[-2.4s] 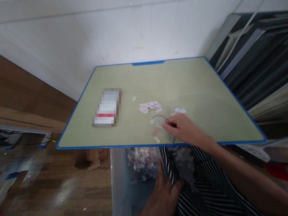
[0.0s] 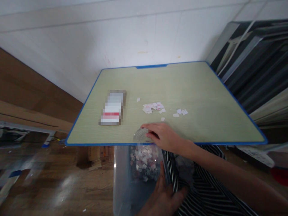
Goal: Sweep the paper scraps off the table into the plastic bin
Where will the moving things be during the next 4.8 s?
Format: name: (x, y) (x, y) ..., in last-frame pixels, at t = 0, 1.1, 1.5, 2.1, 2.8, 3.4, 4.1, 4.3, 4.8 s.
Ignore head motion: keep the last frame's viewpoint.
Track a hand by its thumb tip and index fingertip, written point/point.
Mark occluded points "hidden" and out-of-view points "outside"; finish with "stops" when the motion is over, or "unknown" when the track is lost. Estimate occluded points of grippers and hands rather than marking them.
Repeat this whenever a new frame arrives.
clear plastic protractor: (143, 136) (167, 115) (173, 115) (184, 106) (170, 107) (167, 115) (160, 121) (157, 124) (153, 136)
left hand: (179, 196)/(188, 187) (177, 198)/(188, 186) (178, 195)/(182, 191) (175, 195)/(183, 187) (175, 198)/(182, 190) (174, 198)/(182, 189) stops
right hand: (148, 134)/(139, 128) (172, 115)/(167, 117) (177, 114)/(171, 117) (189, 105)/(183, 107) (177, 106)/(172, 109) (170, 114)/(166, 117) (164, 120)/(159, 119) (161, 123)/(156, 120) (157, 133)/(151, 133)

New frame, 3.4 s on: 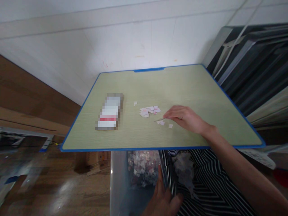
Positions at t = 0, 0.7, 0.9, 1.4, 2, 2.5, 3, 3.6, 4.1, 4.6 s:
clear plastic protractor: (164, 119) (157, 125) (154, 128) (150, 141) (149, 140) (177, 126) (169, 110) (167, 112) (168, 114) (166, 112)
right hand: (167, 117)/(163, 120) (160, 125)/(155, 123) (158, 126)/(153, 124) (154, 137)/(148, 137) (154, 136)/(150, 137) (179, 121)/(175, 126) (174, 108)/(167, 111) (171, 109)/(165, 111) (173, 111)/(167, 113) (171, 111)/(165, 113)

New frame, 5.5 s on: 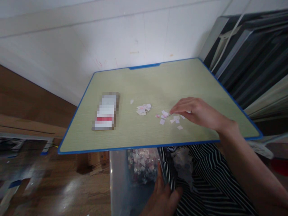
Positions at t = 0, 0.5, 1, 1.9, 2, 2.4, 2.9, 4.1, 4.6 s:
clear plastic protractor: (169, 116) (176, 118) (167, 118) (193, 106) (192, 106) (172, 118) (178, 139) (178, 113) (179, 115)
right hand: (176, 110)/(169, 115) (182, 112)/(175, 120) (172, 114)/(166, 119) (199, 104)/(193, 104) (196, 106)/(190, 104) (177, 115)/(170, 116) (186, 137)/(179, 139) (184, 113)/(176, 114) (184, 115)/(178, 115)

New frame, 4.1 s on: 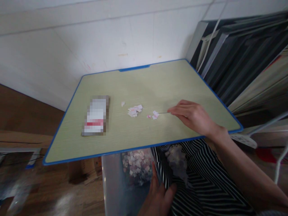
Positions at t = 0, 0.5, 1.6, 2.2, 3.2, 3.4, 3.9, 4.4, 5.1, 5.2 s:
clear plastic protractor: (167, 113) (169, 114) (180, 123) (172, 133) (168, 131) (165, 135) (185, 119) (182, 135) (165, 121) (159, 122)
right hand: (173, 112)/(166, 114) (174, 114)/(168, 114) (186, 118)/(180, 122) (177, 131)/(170, 132) (175, 128)/(170, 132) (170, 131)/(166, 136) (190, 117)/(183, 118) (186, 132)/(181, 136) (168, 118)/(167, 120) (162, 120)/(161, 122)

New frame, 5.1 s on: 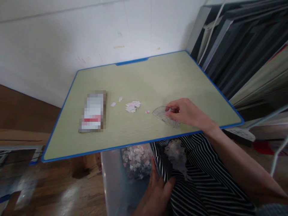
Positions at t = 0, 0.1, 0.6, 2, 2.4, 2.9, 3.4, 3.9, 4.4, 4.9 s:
clear plastic protractor: (164, 116) (158, 117) (129, 138) (118, 98) (116, 118) (111, 106) (119, 111) (119, 111) (139, 124) (133, 125)
left hand: (166, 191)/(175, 178) (168, 192)/(176, 178) (173, 193)/(177, 179) (170, 187)/(179, 178) (173, 188)/(177, 179) stops
right hand: (167, 113)/(166, 115) (161, 115)/(160, 117) (135, 132)/(129, 134) (120, 95)/(117, 99) (118, 114)/(118, 119) (113, 101)/(115, 107) (124, 105)/(124, 111) (124, 105)/(125, 111) (144, 120)/(143, 123) (137, 122)/(138, 125)

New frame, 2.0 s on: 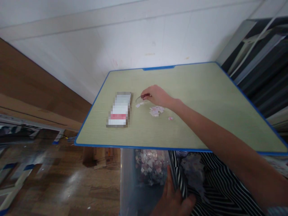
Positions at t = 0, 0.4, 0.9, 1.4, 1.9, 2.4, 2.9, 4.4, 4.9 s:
clear plastic protractor: (142, 100) (139, 118) (137, 106) (143, 112) (143, 112) (162, 128) (155, 128) hidden (202, 140)
left hand: (181, 203)/(194, 196) (187, 206)/(193, 197) (188, 203)/(192, 197) (187, 203)/(192, 196) (189, 203)/(193, 196) (189, 204)/(193, 197) (188, 205)/(192, 196) (178, 207)/(192, 196) (184, 208)/(192, 196)
right hand: (145, 98)/(141, 100) (142, 115)/(140, 120) (140, 102)/(139, 108) (149, 107)/(147, 113) (150, 108)/(148, 113) (169, 125)/(166, 128) (160, 126)/(160, 130) unknown

